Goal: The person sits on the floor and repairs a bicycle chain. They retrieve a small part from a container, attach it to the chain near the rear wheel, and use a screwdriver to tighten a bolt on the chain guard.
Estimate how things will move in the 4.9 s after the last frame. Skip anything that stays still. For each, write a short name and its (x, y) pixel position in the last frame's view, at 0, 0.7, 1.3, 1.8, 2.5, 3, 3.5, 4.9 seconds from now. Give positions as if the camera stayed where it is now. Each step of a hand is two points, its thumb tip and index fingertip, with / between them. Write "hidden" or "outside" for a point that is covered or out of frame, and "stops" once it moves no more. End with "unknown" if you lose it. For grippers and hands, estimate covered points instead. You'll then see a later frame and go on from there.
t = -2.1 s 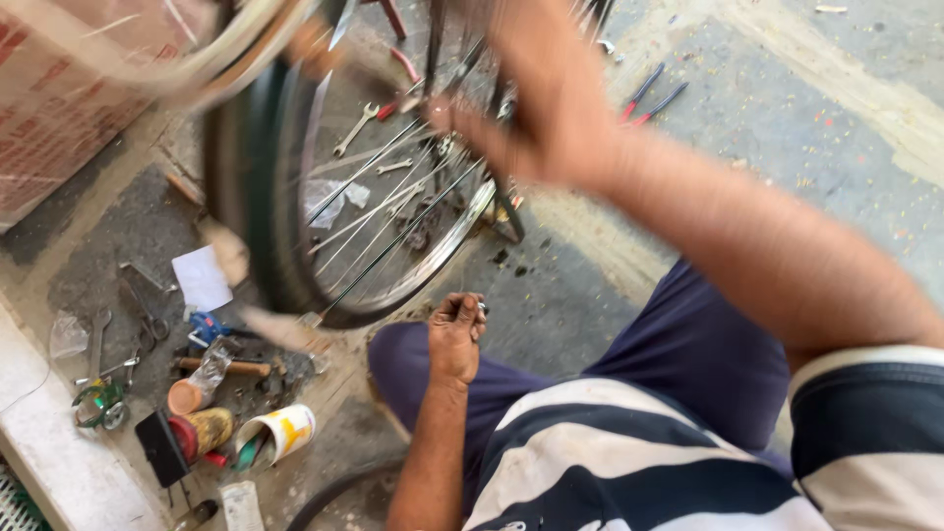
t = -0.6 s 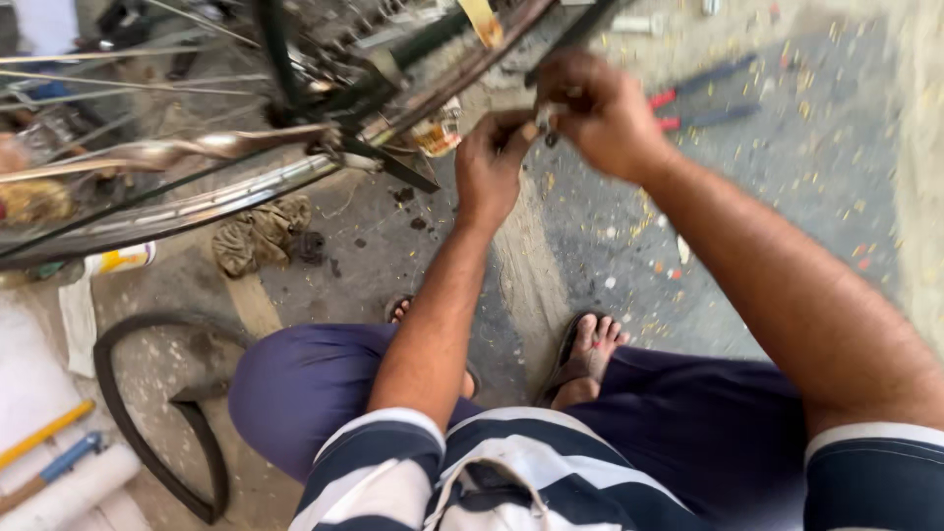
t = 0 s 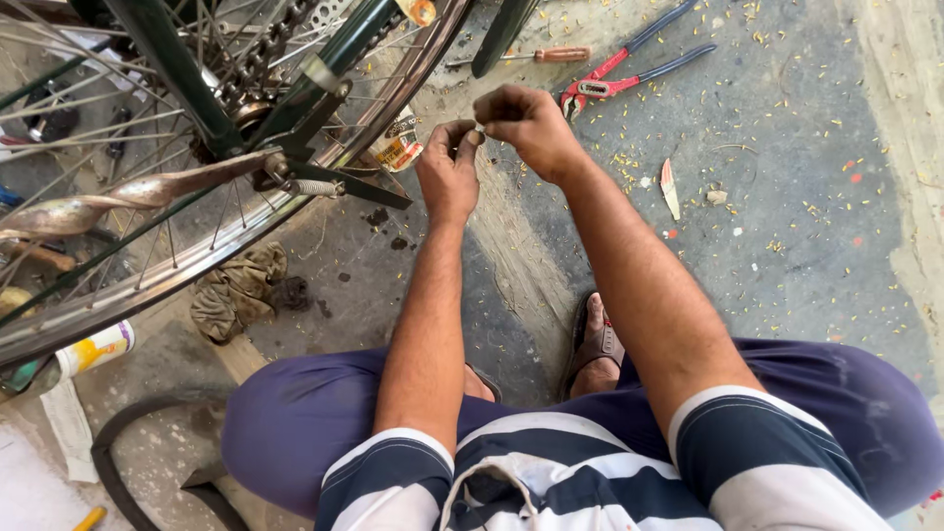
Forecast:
dark green chain guard: (506, 30) (506, 30) (506, 30) (506, 30) (506, 30) outside outside outside
small silver bolt: (479, 128) (472, 133) (493, 154) hidden hidden hidden hidden hidden
small metal nut: (478, 131) (470, 136) (492, 156) (499, 165) (503, 177) (506, 186) stops
brass-coloured metal clamp: (417, 9) (417, 9) (417, 9) (417, 9) (417, 9) (417, 9) (417, 9) outside
left hand: (474, 134)/(471, 127) (466, 133)/(461, 126) (488, 146)/(487, 139) (503, 154)/(505, 151) (521, 111)/(490, 99) (468, 64)/(456, 58) (395, 57)/(375, 12) outside
right hand: (477, 123)/(471, 108) (461, 135)/(462, 118) (484, 144)/(484, 142) (519, 162)/(514, 149) (532, 127)/(540, 117) (592, 7)/(564, 28) outside outside

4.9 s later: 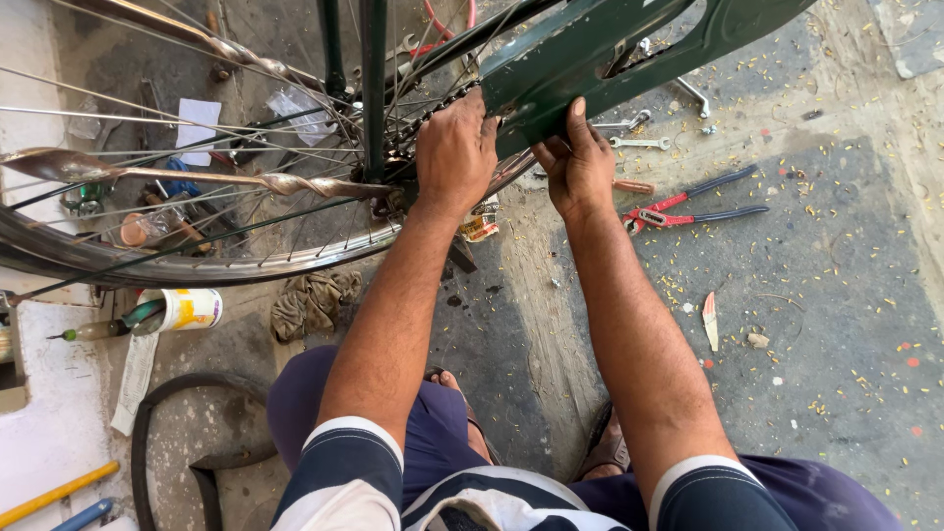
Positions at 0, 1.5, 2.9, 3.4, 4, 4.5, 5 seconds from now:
dark green chain guard: (637, 50) (627, 48) hidden outside outside outside outside
brass-coloured metal clamp: (474, 68) hidden hidden (530, 85) (531, 91) hidden hidden
right hand: (583, 103)/(561, 112) (520, 126)/(523, 119) (606, 265)/(602, 270) (635, 136)/(625, 125) (551, 63)/(556, 72) (528, 106)/(571, 104) (517, 96)/(562, 108)

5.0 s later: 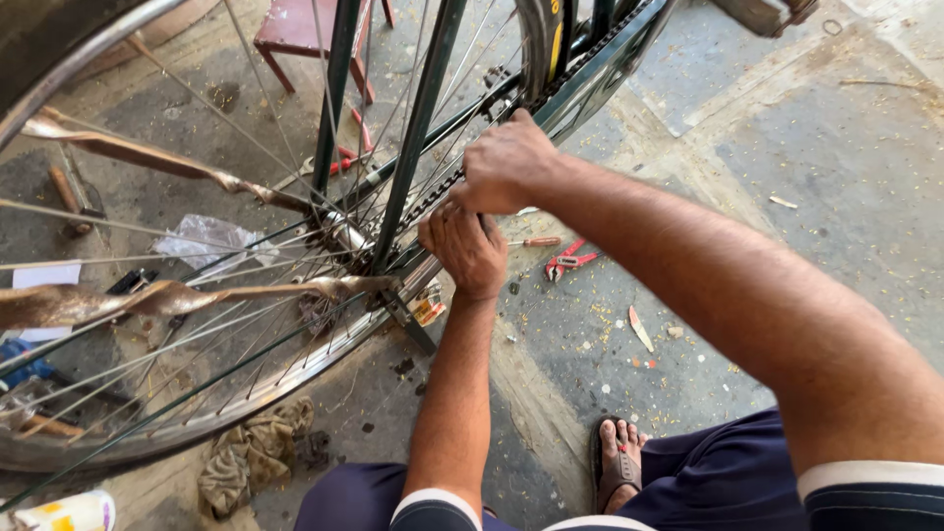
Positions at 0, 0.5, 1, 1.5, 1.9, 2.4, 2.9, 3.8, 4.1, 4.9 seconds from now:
dark green chain guard: (602, 77) (580, 96) (576, 101) (553, 123) (551, 119) (555, 121) (550, 122) (545, 130) (544, 130) (535, 132)
left hand: (484, 200)/(472, 190) (491, 200)/(480, 196) (492, 199)/(479, 183) (485, 192)/(471, 183) (465, 201)/(453, 180) (460, 202)/(449, 188) (460, 201)/(452, 191) (461, 202)/(451, 189) (460, 201)/(451, 186) (472, 246)/(441, 234)
right hand: (462, 189)/(499, 191) (471, 190)/(486, 183) (456, 169)/(485, 154) (504, 179)/(512, 174) (478, 203)/(477, 196) (472, 204)/(475, 208) (468, 200)/(464, 212) (477, 195)/(468, 212) (474, 198)/(468, 212) (476, 193)/(477, 195)

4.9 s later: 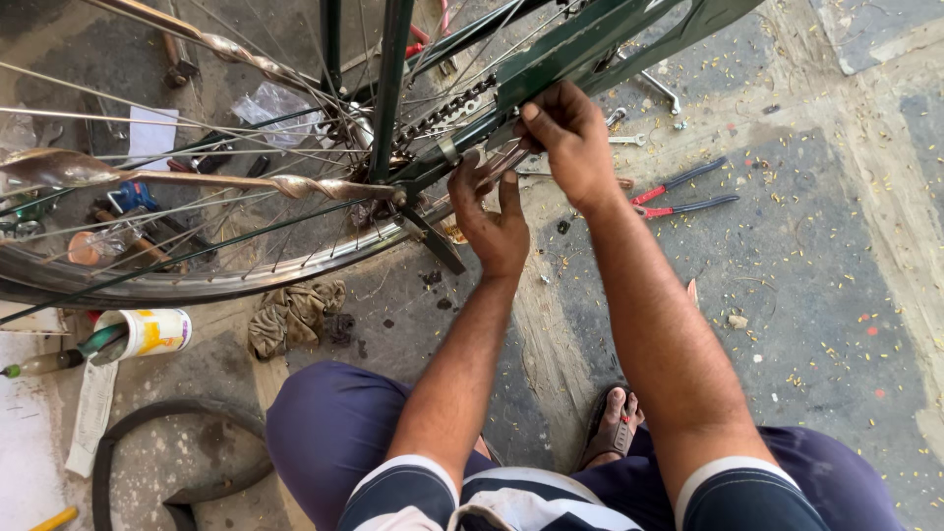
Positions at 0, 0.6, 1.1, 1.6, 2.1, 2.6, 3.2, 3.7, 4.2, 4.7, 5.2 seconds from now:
dark green chain guard: (619, 38) hidden hidden (579, 72) (596, 51) (599, 49) (592, 56) stops
small metal nut: (543, 279) (543, 279) (542, 267) (539, 242) (535, 211) (530, 171) (522, 175) hidden hidden hidden hidden
left hand: (510, 170)/(479, 149) (517, 131)/(515, 124) unknown

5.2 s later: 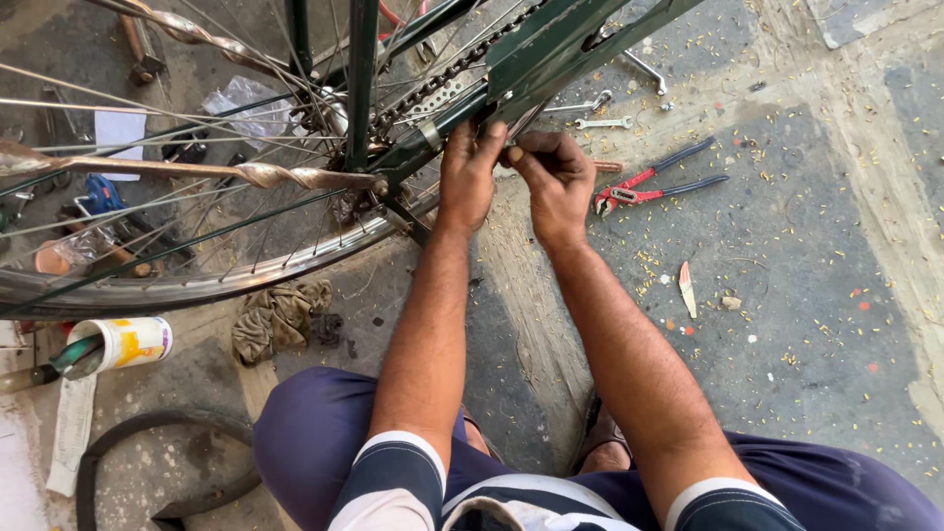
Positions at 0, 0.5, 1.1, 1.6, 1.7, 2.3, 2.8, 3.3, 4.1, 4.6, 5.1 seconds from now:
dark green chain guard: (578, 41) (578, 44) (580, 45) (583, 44) (584, 43) (587, 44) (593, 40) (611, 26) (639, 2) stops
left hand: (498, 130)/(497, 105) (499, 130)/(503, 107) (508, 132)/(506, 110) (509, 132)/(507, 115) (509, 131)/(506, 111) (517, 136)/(510, 116) (519, 133)/(508, 105) (525, 130)/(516, 109) (541, 129)/(534, 115) (536, 126)/(531, 121) (518, 115)/(519, 108)
right hand: (518, 150)/(524, 145) (518, 150)/(526, 145) (525, 149)/(532, 144) (521, 154)/(524, 152) (522, 158)/(522, 156) (530, 151)/(535, 143) (531, 149)/(533, 141) (539, 144)/(539, 142) (549, 145)/(552, 138) (565, 140)/(567, 134) (668, 43)/(665, 40)

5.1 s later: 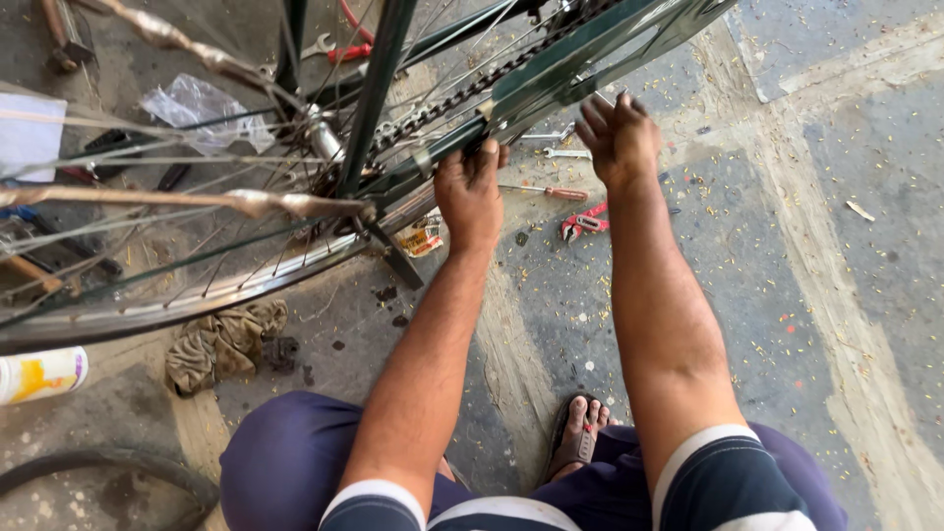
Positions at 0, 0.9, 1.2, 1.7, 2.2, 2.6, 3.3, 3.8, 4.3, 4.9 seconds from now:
dark green chain guard: (608, 53) (606, 55) (601, 65) (598, 60) (601, 57) (645, 28) (653, 32) (643, 27) (633, 46) (659, 26)
left hand: (491, 143)/(493, 136) (494, 143)/(497, 142) (492, 141)/(492, 134) (488, 143)/(489, 140) (488, 144)/(491, 136) (507, 144)/(509, 138) (532, 136)/(518, 134) (525, 127)/(514, 131) (518, 130)/(503, 114) (528, 135)/(524, 137)
right hand: (629, 85)/(625, 81) (521, 151)/(521, 136) (505, 156)/(508, 146) (499, 150)/(501, 140) (506, 147)/(494, 143) (516, 143)/(521, 135) (567, 128)/(541, 133) (548, 137)/(527, 128) (535, 110)/(527, 116) (516, 166)/(511, 159)

